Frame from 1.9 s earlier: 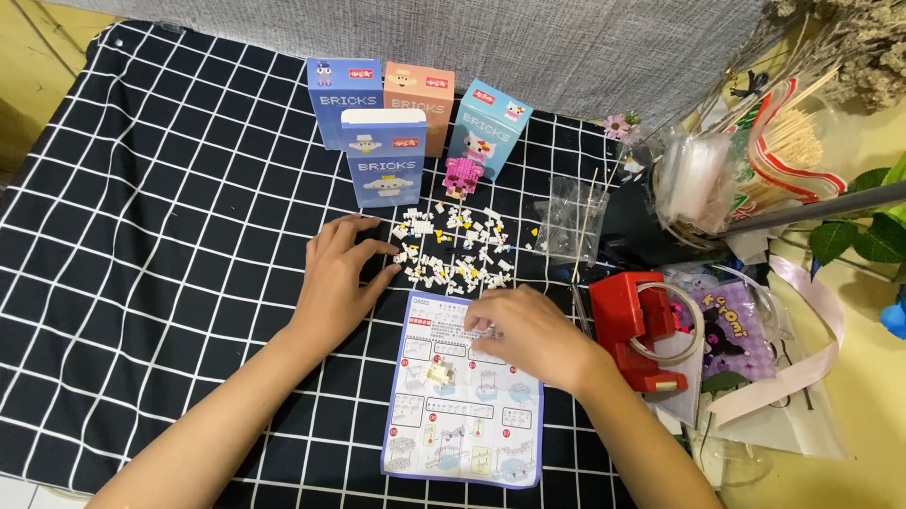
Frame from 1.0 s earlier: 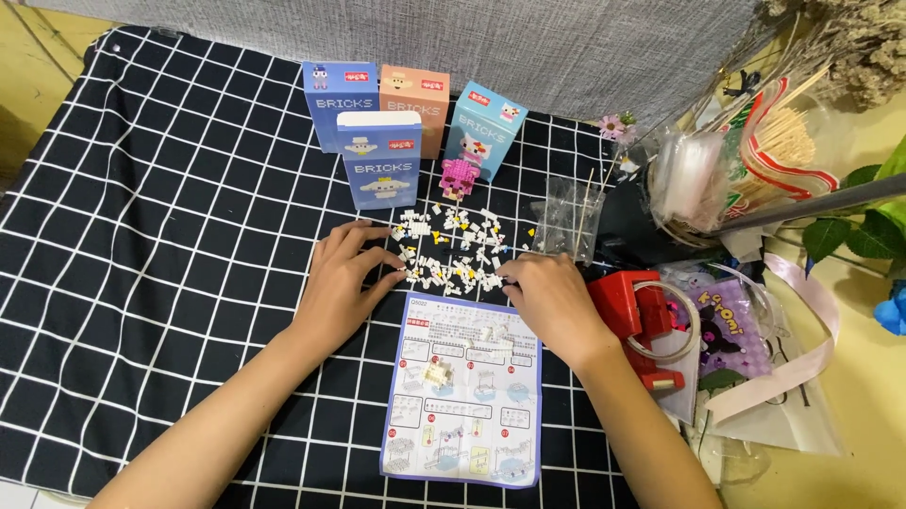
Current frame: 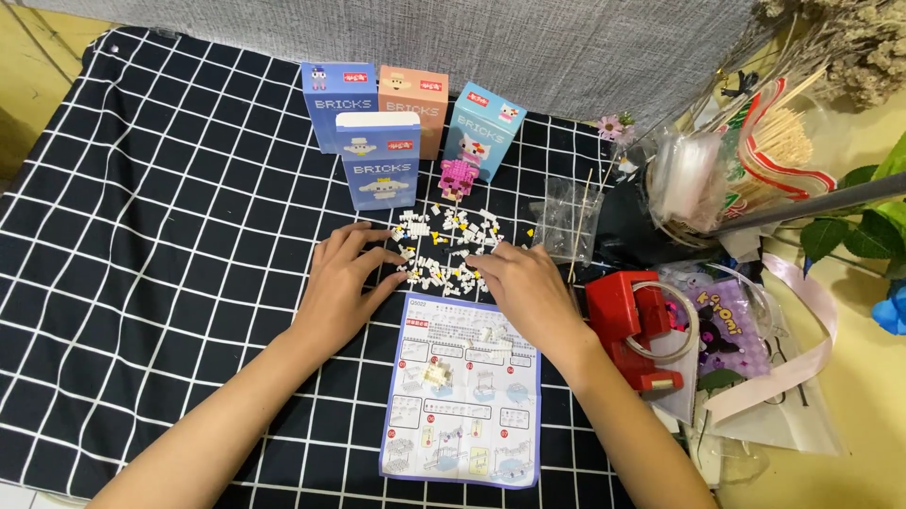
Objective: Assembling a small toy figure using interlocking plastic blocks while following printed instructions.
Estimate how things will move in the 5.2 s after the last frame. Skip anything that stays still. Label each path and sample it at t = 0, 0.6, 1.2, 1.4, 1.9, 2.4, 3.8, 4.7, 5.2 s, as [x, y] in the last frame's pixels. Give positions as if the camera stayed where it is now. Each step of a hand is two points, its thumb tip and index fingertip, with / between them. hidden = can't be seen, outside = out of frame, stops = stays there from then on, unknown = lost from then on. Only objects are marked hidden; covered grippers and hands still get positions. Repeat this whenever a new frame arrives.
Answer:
partly built white brick figure: [436, 375] [436, 375] [436, 375] [436, 375] [436, 375] [436, 375] [439, 357] [439, 310] [433, 306]
left hand: [403, 276]/[401, 267] [401, 277]/[401, 266] [403, 279]/[407, 274] [400, 277]/[403, 274] [397, 273]/[400, 270] [400, 274]/[404, 270] [437, 372]/[433, 345] [435, 328]/[436, 302] [437, 322]/[435, 294]
right hand: [484, 271]/[469, 268] [510, 272]/[500, 250] [508, 258]/[484, 226] [505, 252]/[483, 233] [503, 253]/[474, 238] [487, 256]/[470, 252] [499, 350]/[489, 354] [487, 355]/[481, 363] [507, 344]/[496, 341]

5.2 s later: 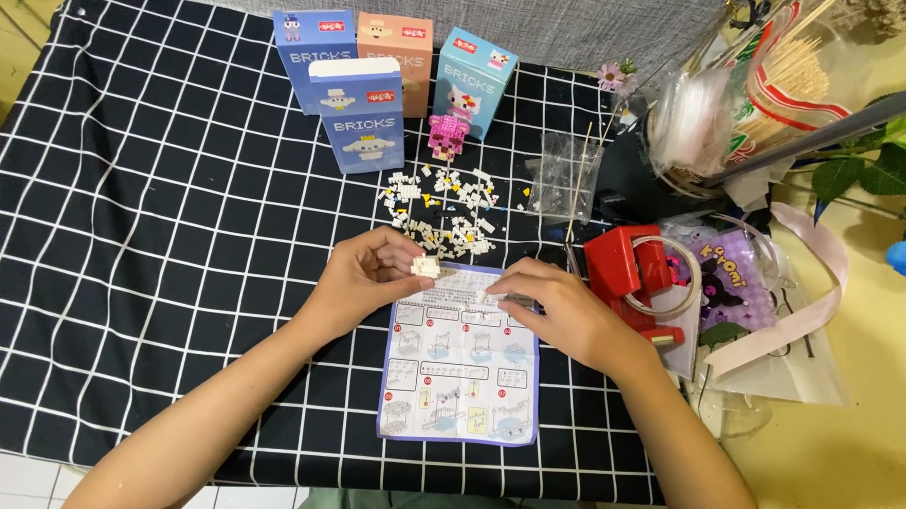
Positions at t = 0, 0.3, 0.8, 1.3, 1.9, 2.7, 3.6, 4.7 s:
partly built white brick figure: [425, 267] [426, 266] [425, 265] [430, 267] [431, 266] [428, 261] [428, 259] [448, 304]
left hand: [429, 283]/[425, 255] [427, 285]/[423, 254] [426, 284]/[423, 253] [428, 286]/[429, 251] [427, 286]/[429, 251] [425, 282]/[428, 247] [424, 281]/[428, 245] [455, 325]/[450, 297]
right hand: [502, 304]/[491, 301] [504, 308]/[492, 300] [507, 310]/[493, 298] [508, 311]/[494, 299] [506, 309]/[493, 300] [511, 319]/[507, 317] [487, 306]/[482, 306] [464, 313]/[462, 319]

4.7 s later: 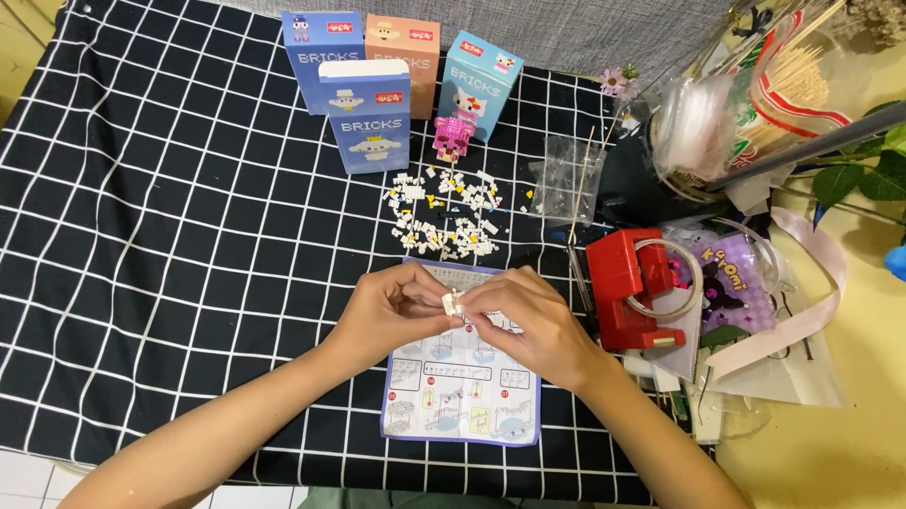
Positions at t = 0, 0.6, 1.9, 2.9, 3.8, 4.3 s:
right hand: [470, 313]/[468, 318] [468, 313]/[462, 309] [467, 312]/[461, 297] [464, 315]/[456, 304] [464, 321]/[472, 286] [463, 324]/[474, 301]

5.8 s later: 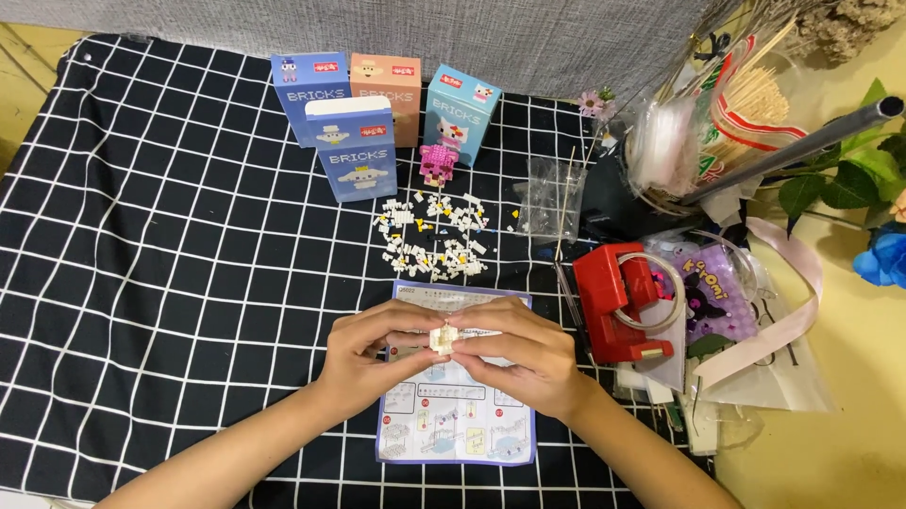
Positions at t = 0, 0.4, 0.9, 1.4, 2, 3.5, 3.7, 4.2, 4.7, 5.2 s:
partly built white brick figure: [443, 339] [440, 328] [434, 310] [439, 318] [440, 329] [438, 333] [439, 337] stops
left hand: [444, 364]/[442, 327] [442, 347]/[440, 312] [438, 331]/[431, 297] [442, 336]/[439, 302] [445, 348]/[443, 313] [441, 349]/[437, 319] [443, 354]/[438, 321] [442, 353]/[438, 324] [443, 350]/[439, 324] [448, 357]/[444, 332]
right hand: [452, 357]/[455, 349] [460, 341]/[453, 338] [482, 320]/[473, 303] [464, 340]/[453, 324] [452, 345]/[446, 330] [449, 341]/[445, 331] [452, 346]/[446, 339] [455, 343]/[444, 340] [450, 344]/[442, 330] [450, 343]/[448, 344]

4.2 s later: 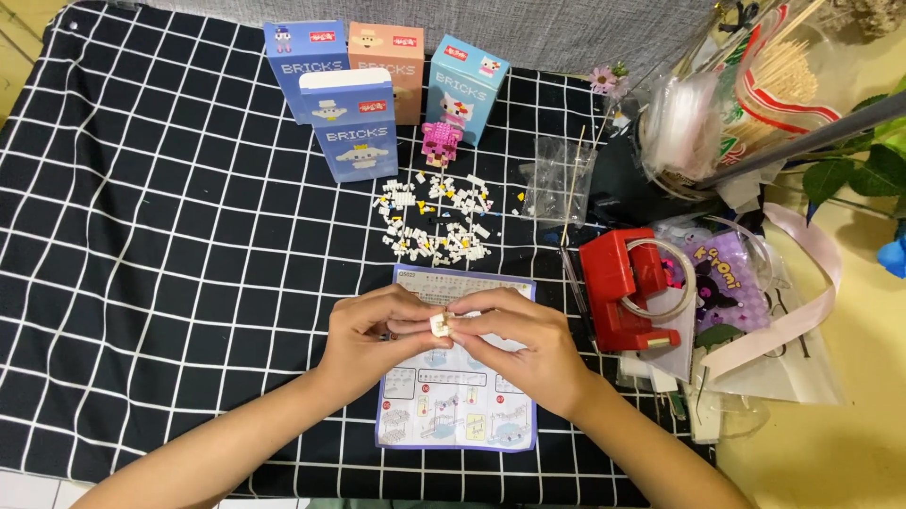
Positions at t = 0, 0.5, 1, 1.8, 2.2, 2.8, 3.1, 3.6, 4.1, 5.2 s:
partly built white brick figure: [440, 325] [443, 322] [446, 327] [424, 275] [427, 278] [438, 292] [438, 292] [438, 290] [436, 287] [445, 300]
left hand: [444, 340]/[441, 311] [445, 337]/[441, 310] [450, 344]/[446, 319] [423, 295]/[425, 264] [425, 295]/[428, 263] [431, 306]/[441, 277] [431, 309]/[443, 278] [430, 306]/[442, 277] [429, 305]/[440, 274] [440, 316]/[449, 282]
right hand: [457, 331]/[447, 328] [452, 332]/[445, 318] [452, 331]/[450, 333] [512, 321]/[505, 329] [498, 327]/[502, 329] [490, 333]/[481, 339] [496, 317]/[480, 318] [499, 322]/[490, 320] [505, 327]/[503, 335] [486, 324]/[473, 317]

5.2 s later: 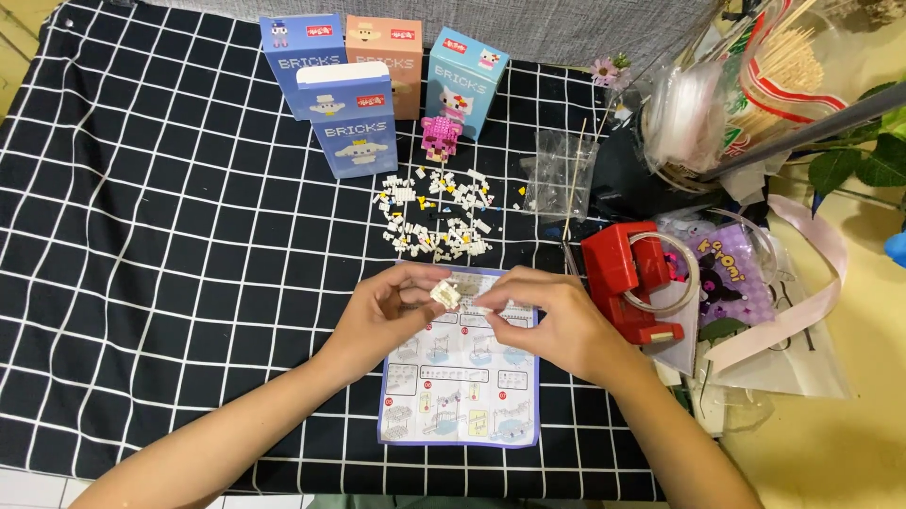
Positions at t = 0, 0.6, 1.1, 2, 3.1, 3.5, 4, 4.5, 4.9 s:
partly built white brick figure: [446, 296] [448, 304] [446, 300] [440, 295] [443, 302] [443, 307] [448, 306] [450, 315] [450, 321]
left hand: [441, 312]/[450, 277] [448, 322]/[453, 288] [448, 318]/[452, 288] [446, 308]/[450, 283] [448, 317]/[450, 283] [446, 322]/[449, 290] [448, 323]/[451, 295] [449, 329]/[452, 302] [450, 330]/[454, 310]
right hand: [488, 319]/[475, 313] [465, 308]/[454, 305] [462, 305]/[457, 304] [453, 306]/[445, 303] [457, 306]/[454, 314] [457, 307]/[458, 321] [456, 312]/[456, 284] [455, 319]/[454, 306] [455, 323]/[456, 317]

